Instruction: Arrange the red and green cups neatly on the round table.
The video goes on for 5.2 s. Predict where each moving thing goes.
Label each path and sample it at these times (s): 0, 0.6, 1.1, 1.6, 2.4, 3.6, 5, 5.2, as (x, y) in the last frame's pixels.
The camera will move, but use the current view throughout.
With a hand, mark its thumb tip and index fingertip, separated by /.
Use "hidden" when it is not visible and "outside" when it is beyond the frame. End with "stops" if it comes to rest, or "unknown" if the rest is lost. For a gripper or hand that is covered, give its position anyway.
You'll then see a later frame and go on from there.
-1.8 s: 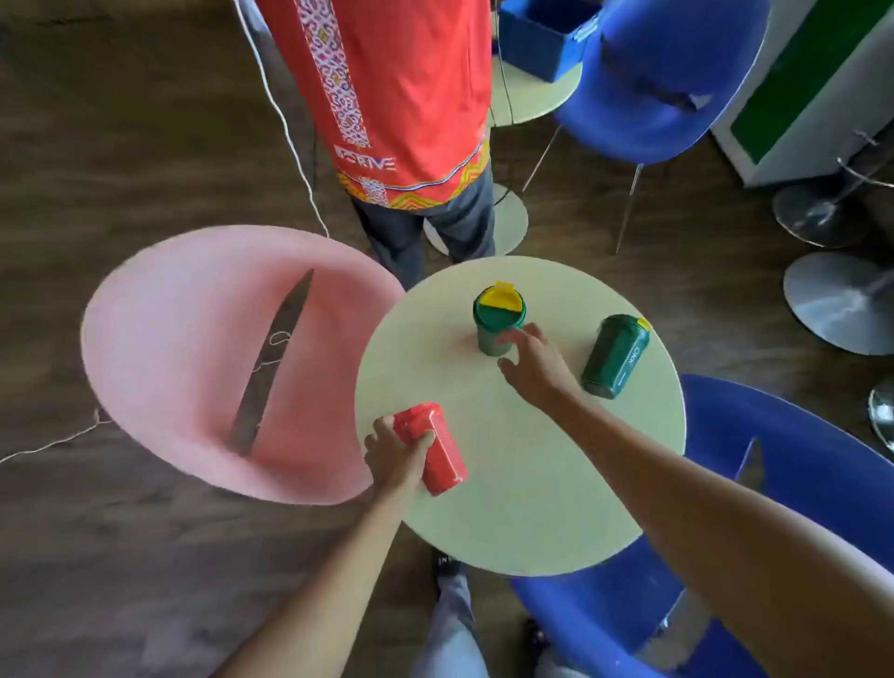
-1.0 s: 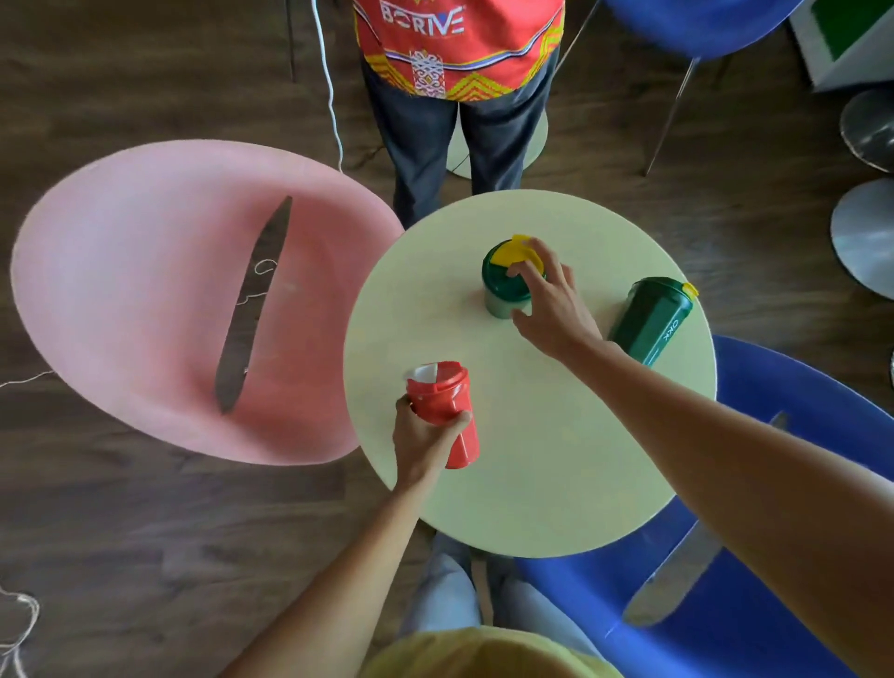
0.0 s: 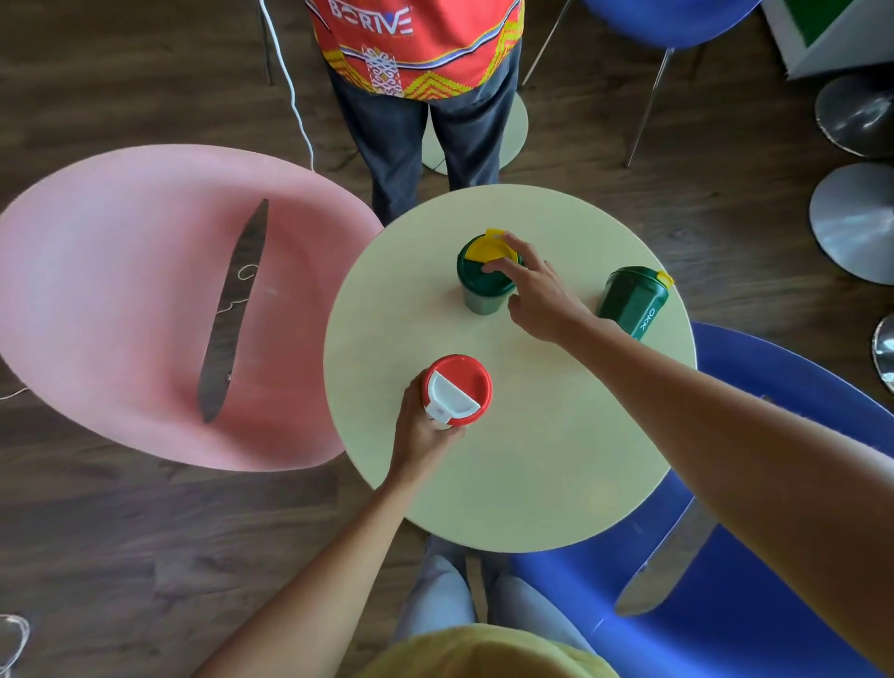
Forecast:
red cup with white lid flap: (455, 391) (471, 368) (480, 347) stops
green cup with yellow lid flap: (633, 302) (633, 302) (633, 302) (633, 302) (622, 315) (571, 325) (539, 315) (539, 315)
left hand: (468, 427)/(436, 372) (490, 398)/(450, 359) (504, 374)/(456, 343) (502, 387)/(453, 347) (473, 283)/(466, 252) (476, 286)/(463, 257) (472, 288)/(457, 282) (472, 285)/(455, 286)
right hand: (526, 301)/(485, 270) (493, 270)/(506, 242) (489, 280)/(492, 248) (488, 281)/(493, 250) (614, 303)/(680, 298) (556, 365)/(587, 307) (526, 320)/(554, 303) (526, 320)/(554, 303)

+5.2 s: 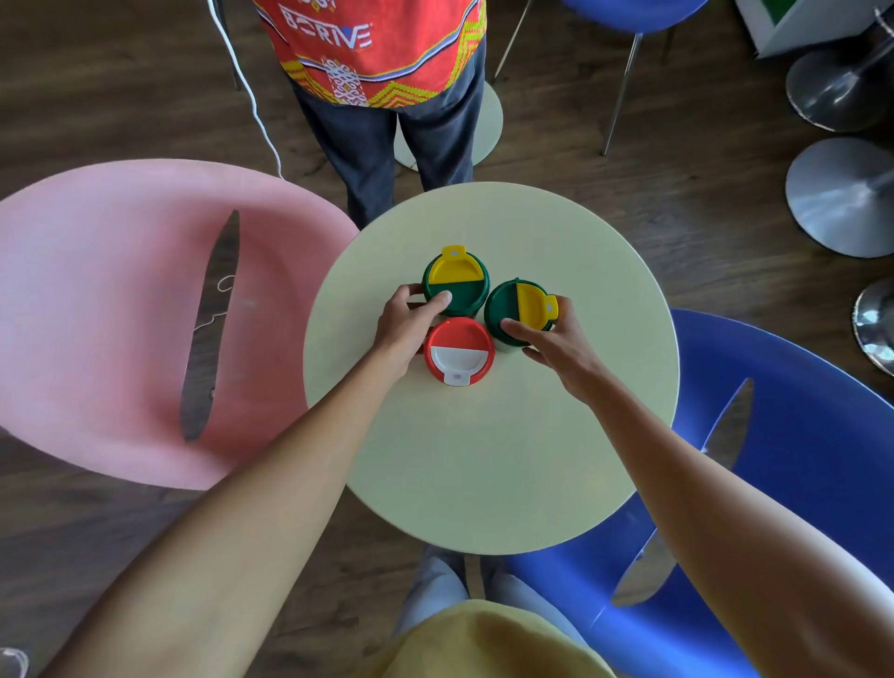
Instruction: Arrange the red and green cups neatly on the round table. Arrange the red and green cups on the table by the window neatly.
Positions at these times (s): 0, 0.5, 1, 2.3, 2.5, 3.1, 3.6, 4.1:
red cup with white lid flap: (460, 351) (460, 350) (460, 351) (456, 352) (456, 352) (463, 371) stops
green cup with yellow lid flap: (520, 313) (519, 314) (518, 315) (518, 317) (518, 317) (518, 339) stops
left hand: (447, 289)/(431, 290) (452, 340)/(440, 331) (446, 336)/(440, 327) (449, 342)/(430, 346) (448, 331)/(428, 344) (412, 314)/(411, 310) (598, 360)/(602, 353) outside
right hand: (503, 322)/(532, 302) (505, 324)/(528, 303) (507, 325)/(524, 301) (509, 328)/(529, 302) (509, 328)/(530, 303) (555, 304)/(559, 289) (708, 383)/(705, 365) outside

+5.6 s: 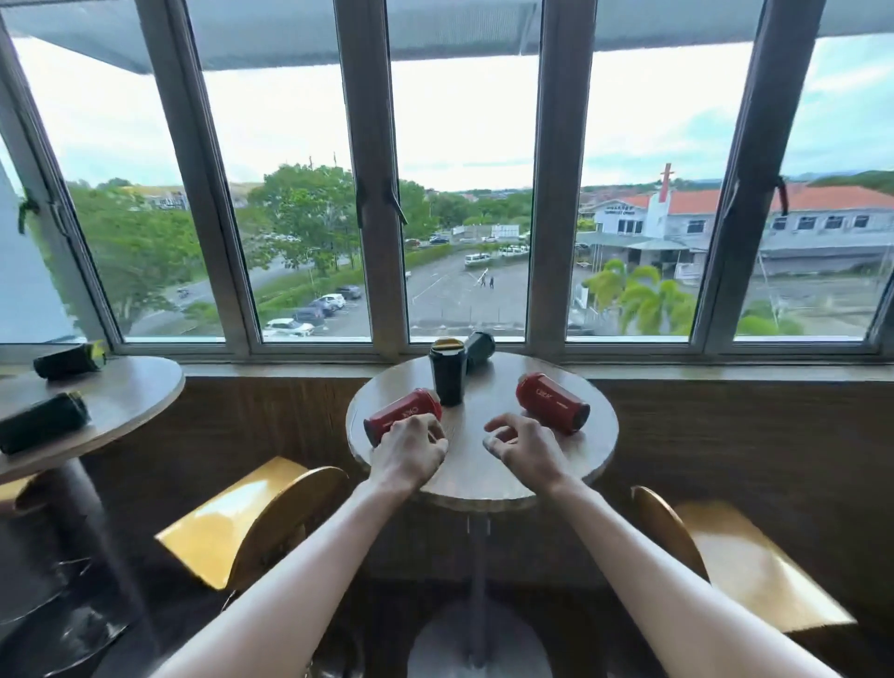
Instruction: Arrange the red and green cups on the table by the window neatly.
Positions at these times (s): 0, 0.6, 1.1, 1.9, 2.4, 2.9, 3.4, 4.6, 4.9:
red cup with white lid flap: (401, 415) (412, 420) (407, 411) (414, 374) (414, 376) (423, 382) (422, 382) (436, 384) (442, 385)
green cup with yellow lid flap: (447, 372) (447, 364) (445, 366) (446, 366) (446, 367) (446, 363) (445, 355) stops
left hand: (446, 439)/(445, 435) (441, 409)/(417, 393) (434, 401)/(418, 388) (421, 370)/(411, 348) (431, 371)/(408, 351) (440, 379)/(416, 352) (416, 336)/(414, 348) (436, 348)/(435, 350) (436, 348)/(436, 349)
right hand: (487, 440)/(486, 432) (448, 361)/(452, 342) (444, 365)/(444, 341) (443, 369)/(445, 346) (453, 375)/(445, 347) (446, 374)/(448, 343) (445, 381)/(450, 369) (425, 403)/(449, 375) (431, 403)/(454, 379)

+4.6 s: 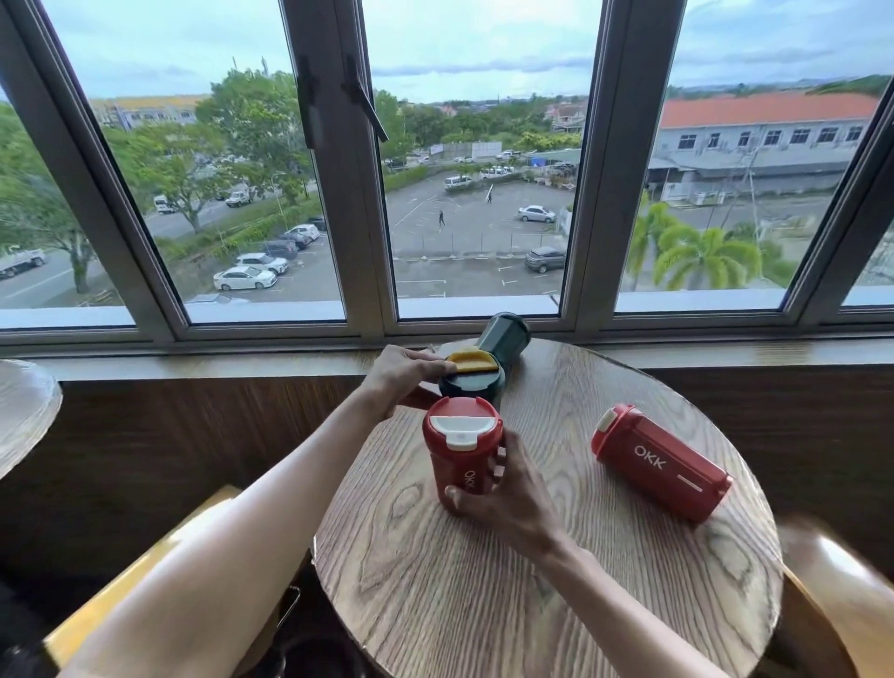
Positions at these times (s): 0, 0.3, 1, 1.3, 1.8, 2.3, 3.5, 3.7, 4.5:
red cup with white lid flap: (661, 463) (661, 463) (661, 463) (647, 448) (597, 430) (565, 453) (548, 457) stops
left hand: (454, 371)/(450, 370) (455, 373)/(452, 370) (482, 401)/(480, 387) (483, 404)/(479, 376) (483, 406)/(479, 381) (482, 407)/(479, 381) (474, 385)/(476, 370) (485, 375)/(484, 361) (479, 376)/(471, 353)
right hand: (446, 494)/(482, 427) (457, 496)/(491, 433) (574, 444)/(581, 413) (606, 481)/(648, 412) (565, 447)/(614, 397) (555, 503)/(570, 435) (608, 475)/(587, 448) (590, 406)/(584, 397) (481, 326)/(518, 322)

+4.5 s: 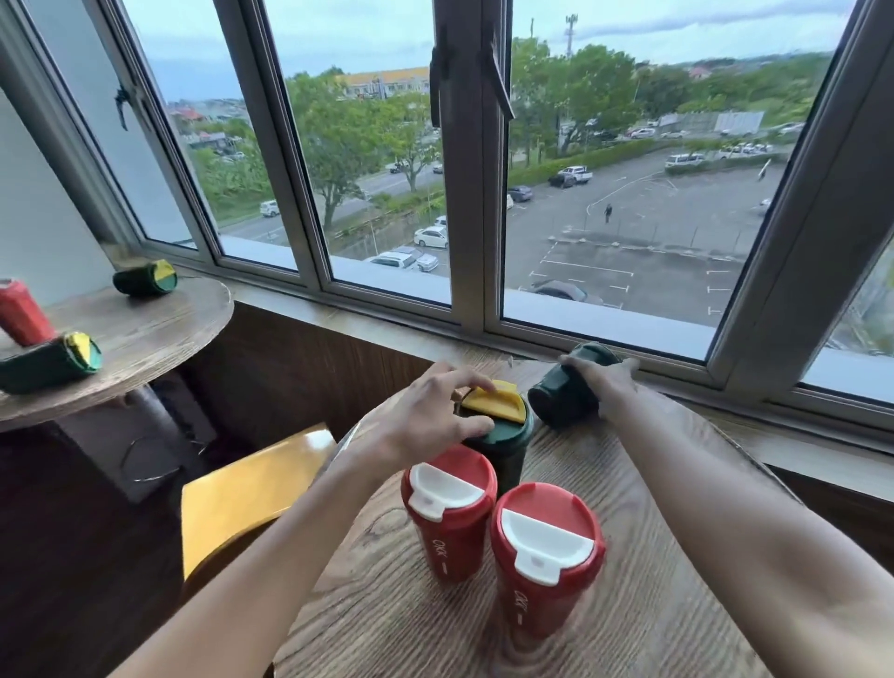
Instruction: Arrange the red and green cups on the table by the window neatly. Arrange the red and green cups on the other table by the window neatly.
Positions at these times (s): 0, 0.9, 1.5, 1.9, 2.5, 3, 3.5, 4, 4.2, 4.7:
green cup with yellow lid flap: (571, 387) (576, 424) (575, 437) (576, 449) (575, 450) (574, 448) hidden hidden hidden hidden
left hand: (492, 426)/(497, 394) (494, 428)/(496, 399) (499, 429)/(497, 398) (493, 428)/(495, 396) (494, 426)/(495, 395) (466, 370)/(464, 355) (249, 354)/(251, 343) outside outside outside
right hand: (559, 356)/(618, 362) (553, 449)/(598, 377) (570, 498)/(573, 447) (570, 526)/(569, 461) (598, 526)/(574, 452) (604, 372)/(594, 356) (328, 321)/(318, 305) outside outside (15, 311)/(12, 300)

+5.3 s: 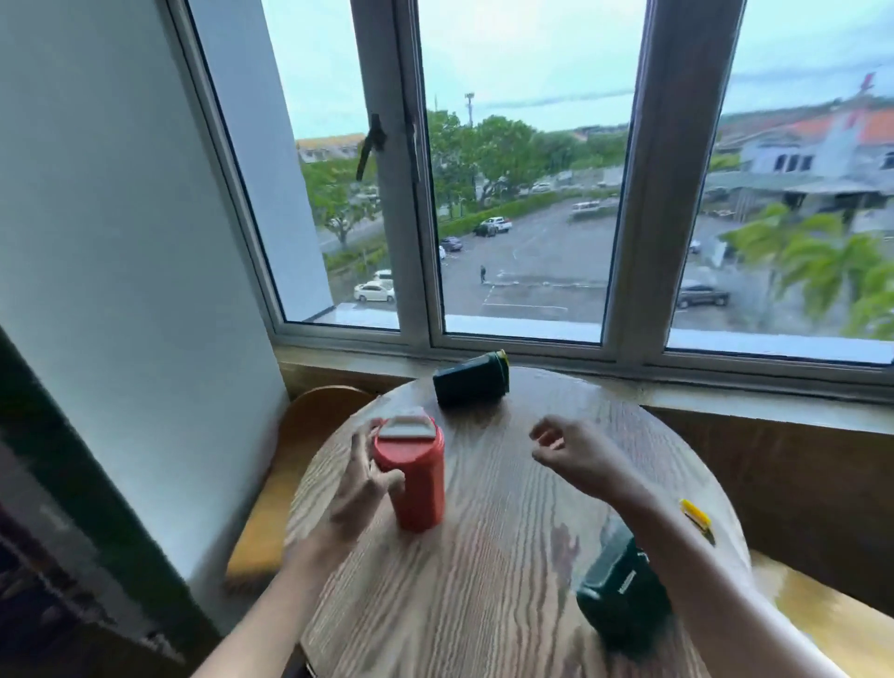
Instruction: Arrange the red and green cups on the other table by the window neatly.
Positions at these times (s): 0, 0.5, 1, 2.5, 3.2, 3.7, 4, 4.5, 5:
red cup with white lid flap: (412, 472) (416, 470) (434, 472) (457, 483) stops
green cup with yellow lid flap: (631, 587) (641, 572) (610, 532) (574, 501) (571, 498) (541, 493) stops
left hand: (399, 493)/(391, 426) (409, 522)/(424, 458) (453, 520)/(420, 457) (465, 540)/(449, 470) (471, 529)/(456, 466) (470, 527)/(458, 465) (470, 527)/(457, 461) (428, 421)/(439, 425) (454, 442)/(454, 421)
right hand: (534, 451)/(530, 438) (621, 509)/(710, 493) (584, 495)/(661, 475) (541, 527)/(591, 489) (539, 537)/(588, 492) (516, 536)/(561, 489) (513, 543)/(552, 488) (583, 464)/(572, 445) (489, 389)/(500, 356)

